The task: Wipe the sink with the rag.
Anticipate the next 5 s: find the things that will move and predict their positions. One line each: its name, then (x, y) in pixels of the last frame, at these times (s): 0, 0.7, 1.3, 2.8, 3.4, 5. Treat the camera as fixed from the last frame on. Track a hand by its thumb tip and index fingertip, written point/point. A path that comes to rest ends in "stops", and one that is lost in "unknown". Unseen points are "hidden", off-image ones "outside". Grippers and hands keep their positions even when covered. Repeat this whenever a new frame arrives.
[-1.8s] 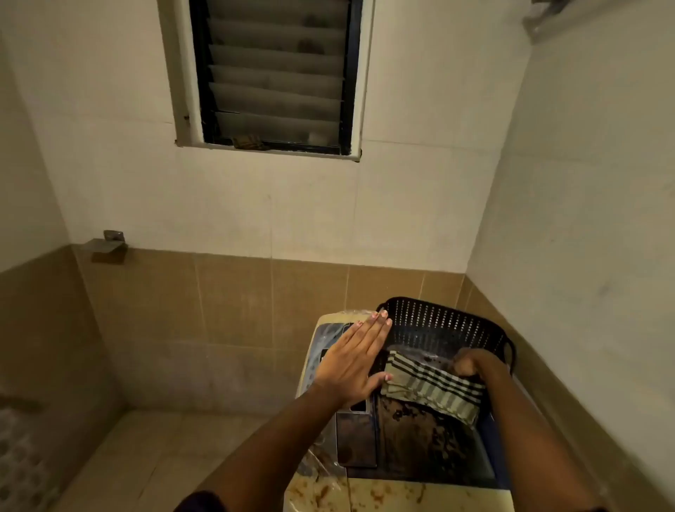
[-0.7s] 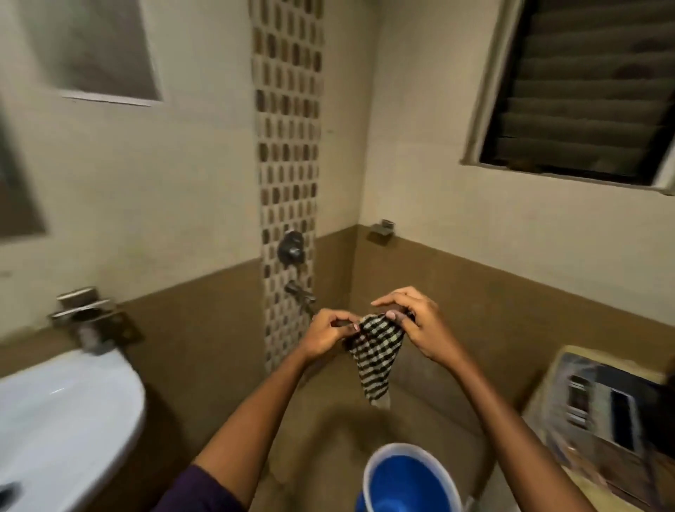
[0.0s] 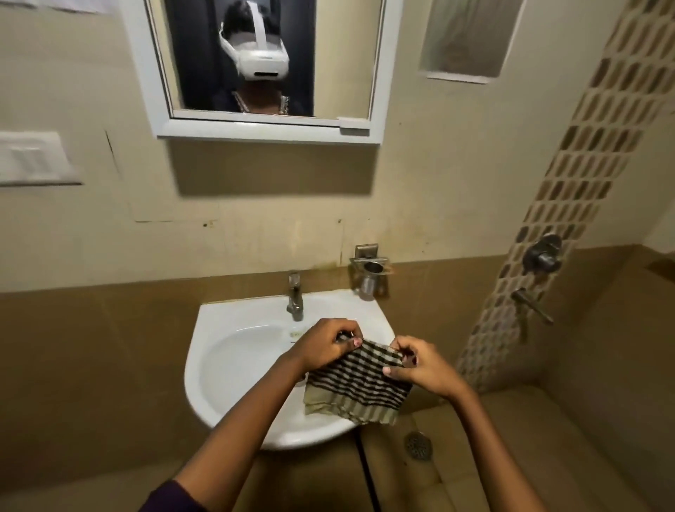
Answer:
black and beige checkered rag: (359, 382) (376, 361) (362, 321) (218, 327) (252, 420) (308, 343)
left hand: (358, 340)/(361, 344) (367, 327)/(368, 329) (348, 319)/(352, 310) (203, 334)/(203, 324) (222, 367)/(226, 365) (273, 385)/(251, 371)
right hand: (381, 371)/(392, 362) (404, 343)/(401, 329) (364, 304)/(381, 307) (197, 342)/(204, 332) (219, 437)/(222, 412) (310, 371)/(296, 356)

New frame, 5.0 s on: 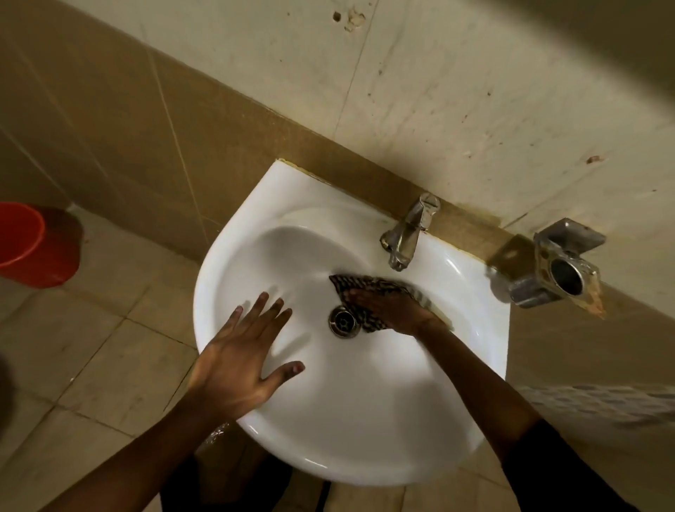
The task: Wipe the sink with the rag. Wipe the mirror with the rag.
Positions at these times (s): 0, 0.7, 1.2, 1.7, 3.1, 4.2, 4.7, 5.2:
black and beige checkered rag: (380, 299) (350, 407) (325, 389) (301, 371) (286, 412) (450, 402) hidden hidden
right hand: (361, 338)/(356, 301) (336, 407)/(327, 372) unknown

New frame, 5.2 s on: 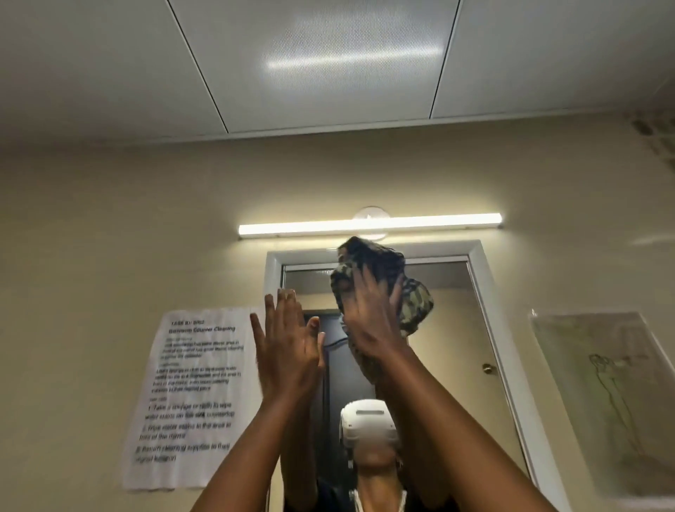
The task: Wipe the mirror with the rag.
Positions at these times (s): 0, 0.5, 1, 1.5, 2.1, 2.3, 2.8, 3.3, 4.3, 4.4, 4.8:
black and beige checkered rag: (374, 277) (302, 256) (468, 261) (311, 266) (418, 263) (461, 272) (511, 449) (335, 260) (370, 274) (366, 295) (352, 270)
left hand: (318, 320)/(290, 291) (308, 315)/(274, 287) (316, 323)/(279, 291) (310, 323)/(277, 289) (314, 323)/(276, 290) (318, 325)/(279, 290) (322, 328)/(283, 291) (316, 325)/(279, 289) (294, 383)/(257, 347) (299, 390)/(261, 352) (311, 401)/(276, 354)
right hand: (347, 282)/(356, 252) (270, 257)/(276, 249) (437, 227)/(449, 240) (274, 262)/(283, 251) (388, 250)/(392, 242) (431, 267)/(441, 240) (473, 465)/(487, 410) (304, 270)/(303, 245) (349, 288)/(344, 263) (333, 310)/(331, 281) (327, 283)/(323, 259)

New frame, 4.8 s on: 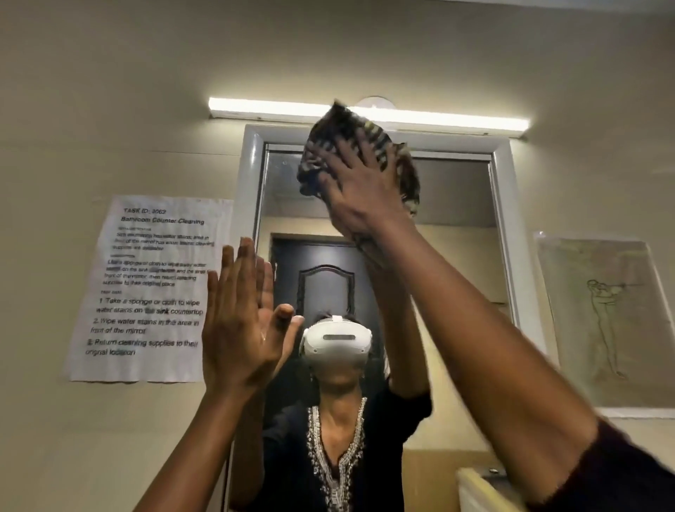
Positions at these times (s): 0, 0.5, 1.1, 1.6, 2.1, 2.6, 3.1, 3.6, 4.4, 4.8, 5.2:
black and beige checkered rag: (354, 158) (433, 208) (460, 311) (323, 352) (283, 433) outside outside (435, 407) (493, 344) (536, 502) outside
left hand: (297, 295)/(254, 244) (290, 295)/(245, 241) (294, 300)/(257, 246) (273, 296)/(266, 251) (260, 296)/(270, 254) (255, 288)/(270, 253) (253, 290)/(266, 254) (286, 319)/(253, 259) (369, 485)/(316, 417) (367, 479)/(322, 415) (366, 489)/(319, 416)
right hand: (321, 170)/(318, 141) (398, 213)/(393, 181) (437, 324)/(428, 280) (261, 384)/(258, 345) (244, 477)/(220, 440) outside outside (393, 425)/(386, 371) (449, 361)/(454, 313) outside/(497, 477) outside

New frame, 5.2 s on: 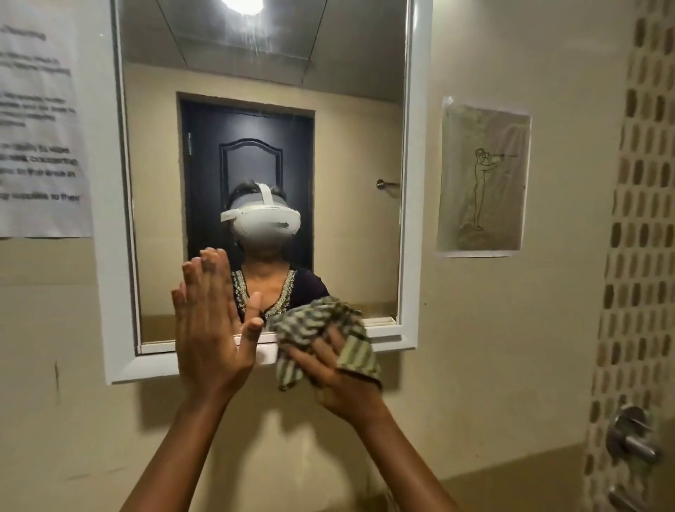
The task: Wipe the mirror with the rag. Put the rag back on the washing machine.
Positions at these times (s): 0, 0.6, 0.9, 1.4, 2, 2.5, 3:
black and beige checkered rag: (325, 338) (400, 285) (398, 239) (398, 399) outside outside outside
left hand: (259, 300)/(217, 252) (276, 305)/(231, 257) (280, 309)/(234, 261) (323, 406)/(313, 354) outside outside outside
right hand: (311, 365)/(289, 338) (394, 269)/(410, 230) (402, 228)/(433, 194) (401, 387)/(401, 363) outside/(365, 502) outside outside

